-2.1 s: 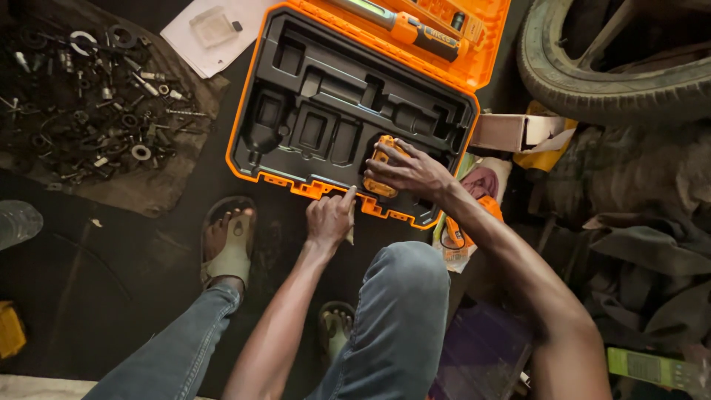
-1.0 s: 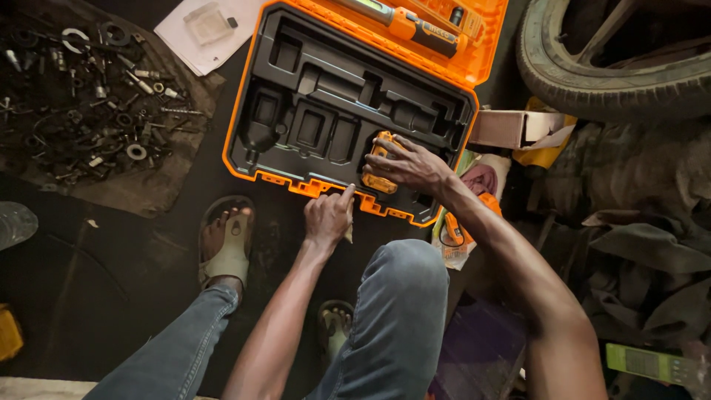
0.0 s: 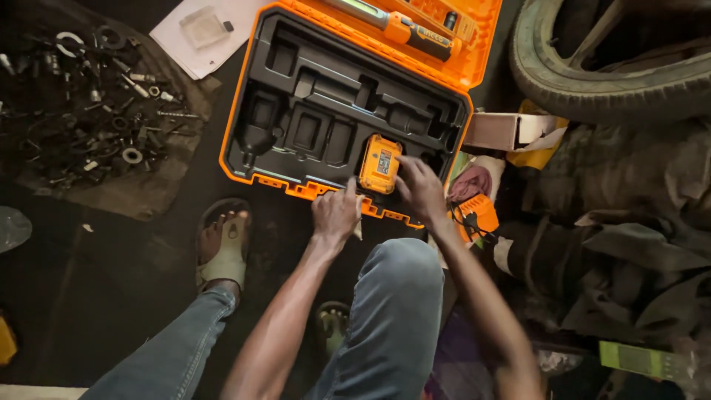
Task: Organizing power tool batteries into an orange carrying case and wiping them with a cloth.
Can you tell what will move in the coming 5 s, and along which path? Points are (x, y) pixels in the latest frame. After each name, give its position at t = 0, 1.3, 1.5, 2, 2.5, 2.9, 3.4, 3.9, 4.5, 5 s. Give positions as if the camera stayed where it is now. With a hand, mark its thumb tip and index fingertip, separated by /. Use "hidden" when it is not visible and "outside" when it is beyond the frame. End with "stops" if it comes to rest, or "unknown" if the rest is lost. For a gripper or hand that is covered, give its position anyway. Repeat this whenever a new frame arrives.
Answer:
orange battery charger with black cord: (472, 218) (472, 218) (472, 218) (472, 218) (472, 218) (472, 218) (472, 218) (467, 226) (469, 212) (482, 243)
crumpled beige cloth: (358, 222) (356, 223) (356, 222) (358, 221) (357, 222) (356, 223) (304, 138) stops
left hand: (360, 196)/(352, 180) (365, 192)/(358, 185) (366, 190)/(359, 184) (364, 188)/(358, 178) (364, 188)/(358, 177) (365, 194)/(354, 178) (335, 160)/(317, 135) (328, 178)/(315, 153) (332, 173)/(320, 151) (376, 169)/(376, 152)
right hand: (396, 178)/(399, 157) (381, 203)/(396, 186) (386, 200)/(397, 191) (382, 199)/(395, 187) (381, 199)/(395, 188) (403, 206)/(415, 198) (478, 252)/(494, 251) (450, 232)/(465, 227) (450, 222)/(483, 215) (511, 251)/(498, 229)

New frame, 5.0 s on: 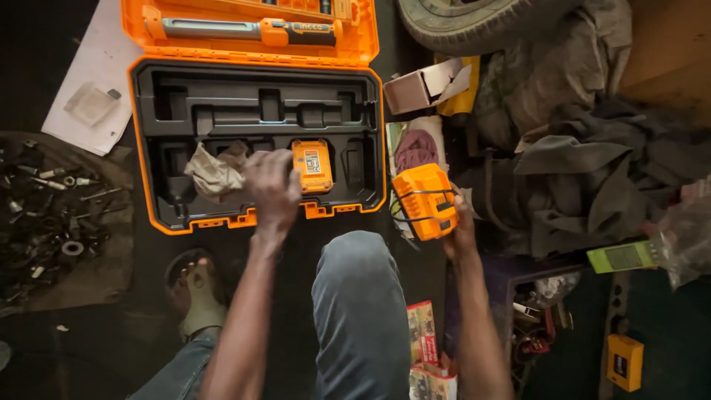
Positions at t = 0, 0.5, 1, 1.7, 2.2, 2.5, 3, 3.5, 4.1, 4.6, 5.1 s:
orange power tool battery: (312, 167) (312, 167) (312, 167) (312, 167) (312, 167) (312, 167) (312, 167) (312, 167) (301, 164) (294, 163) (302, 162)
orange battery charger with black cord: (425, 201) (403, 195) (408, 211) (410, 183) (359, 164) (355, 162) (342, 174) stops
left hand: (297, 169)/(289, 152) (387, 202)/(383, 195) (322, 158)/(317, 168) (348, 206)/(344, 206) (296, 165)/(298, 165) (295, 162)/(298, 163) (284, 163)/(289, 163) (242, 173)/(243, 168) (142, 190)/(124, 171) (228, 244)/(217, 204) (248, 163)/(230, 142)
right hand: (459, 197)/(444, 181) (406, 205)/(430, 166) (419, 218)/(436, 189) (409, 197)/(429, 174) (351, 180)/(383, 158) (344, 179)/(375, 157) (387, 171)/(397, 164) (378, 165)/(378, 156) (304, 170)/(308, 149) (298, 192)/(279, 160) (332, 174)/(328, 160)

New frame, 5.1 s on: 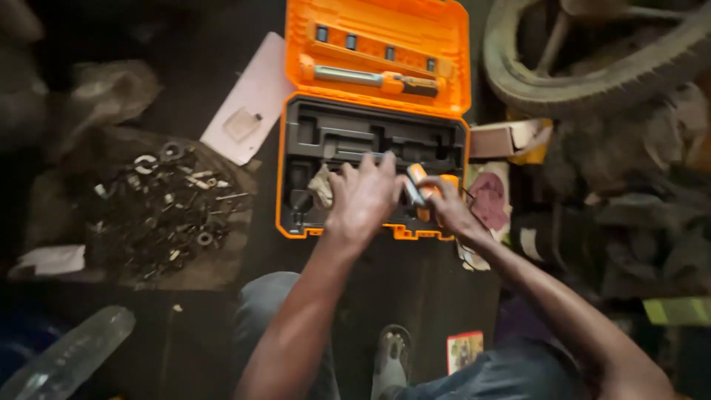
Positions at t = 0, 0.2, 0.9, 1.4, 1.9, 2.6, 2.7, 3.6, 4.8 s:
orange power tool battery: (417, 187) (432, 168) (427, 188) (394, 202) (390, 201) (392, 201) (392, 200) (414, 204) (417, 195)
left hand: (404, 186)/(386, 169) (410, 157)/(385, 129) (435, 143)/(423, 137) (414, 124)/(404, 125) (415, 129)/(404, 132) (414, 131)/(403, 134) (413, 132)/(403, 135) (450, 141)/(438, 141) (439, 146)/(429, 144)
right hand: (428, 198)/(422, 186) (453, 187)/(445, 166) (420, 202)/(446, 177) (381, 212)/(403, 193) (371, 211)/(392, 194) (388, 215)/(400, 203) (388, 215)/(400, 204) (431, 230)/(430, 225) (376, 220)/(403, 199)

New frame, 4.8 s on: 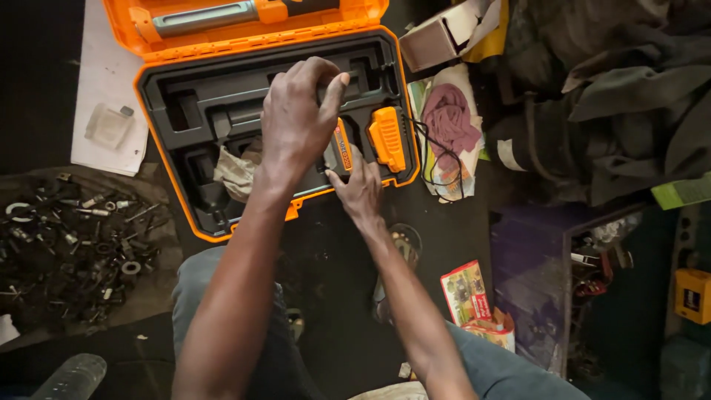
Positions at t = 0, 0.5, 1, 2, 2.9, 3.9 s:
left hand: (343, 76)/(334, 76) (342, 80)/(330, 83) (343, 83)/(330, 80) (351, 93)/(331, 83) (349, 97)/(331, 85) (348, 102)/(328, 85)
right hand: (328, 175)/(354, 143) (339, 166)/(358, 142) (341, 165)/(361, 139) (330, 161)/(355, 134) stops

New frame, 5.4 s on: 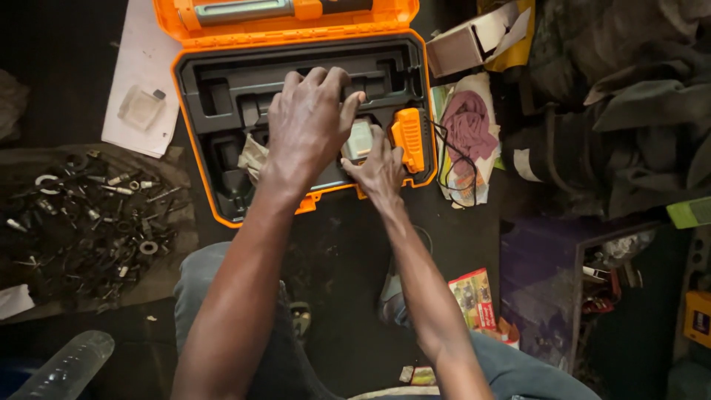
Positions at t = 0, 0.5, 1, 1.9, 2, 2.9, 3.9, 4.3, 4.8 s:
orange power tool battery: (358, 142) (364, 141) (364, 141) (395, 126) (403, 127) (279, 150) (239, 159) (241, 161) (326, 125)
crumpled beige cloth: (254, 158) (254, 158) (252, 158) (337, 274) (337, 269) (335, 290) (327, 285) (329, 284) (337, 283)
left hand: (361, 97)/(340, 87) (355, 100)/(337, 87) (325, 141)/(305, 123) (381, 297)/(380, 284) (382, 291)/(379, 278) (368, 323)/(367, 308) (355, 316)/(350, 301) (360, 303)/(357, 290) (360, 317)/(357, 303)
right hand: (344, 166)/(375, 126) (348, 164)/(377, 140) (346, 160)/(377, 137) (396, 148)/(414, 115) (412, 153)/(413, 112) (292, 155)/(285, 157) (253, 162)/(258, 151) (248, 166)/(262, 150) (336, 133)/(334, 130)

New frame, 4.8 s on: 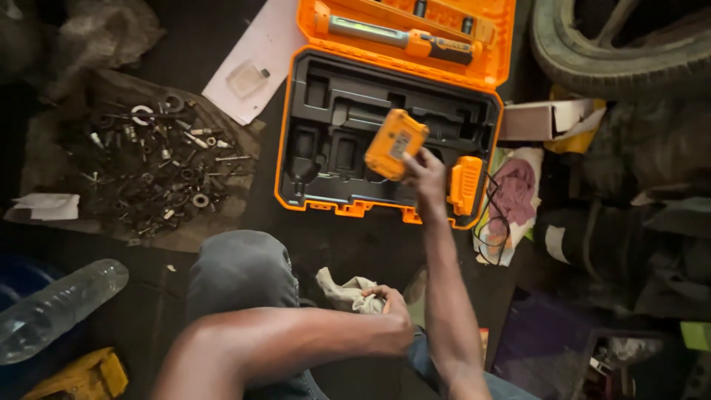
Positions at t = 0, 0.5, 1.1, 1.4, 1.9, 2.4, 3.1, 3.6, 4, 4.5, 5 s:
orange power tool battery: (396, 144) (418, 165) (421, 174) (357, 164) (360, 164) (428, 175) (423, 174) (424, 171) (419, 174) (418, 175) (402, 191)
left hand: (363, 332)/(363, 318) (363, 336)/(369, 319) (365, 334)/(367, 318) (367, 336)/(370, 320) (367, 340)/(369, 324) (363, 339)/(366, 323) (359, 341)/(370, 321) (360, 338)/(366, 321) (363, 340)/(372, 324) (366, 341)/(373, 326) (348, 211)/(355, 194)
right hand: (403, 153)/(400, 151) (430, 172)/(427, 164) (433, 180)/(432, 175) (368, 168)/(366, 160) (371, 167)/(370, 159) (439, 182)/(441, 170) (436, 179)/(443, 165) (399, 185)/(443, 159) (400, 186)/(437, 163) (399, 186)/(431, 166) (385, 201)/(412, 182)

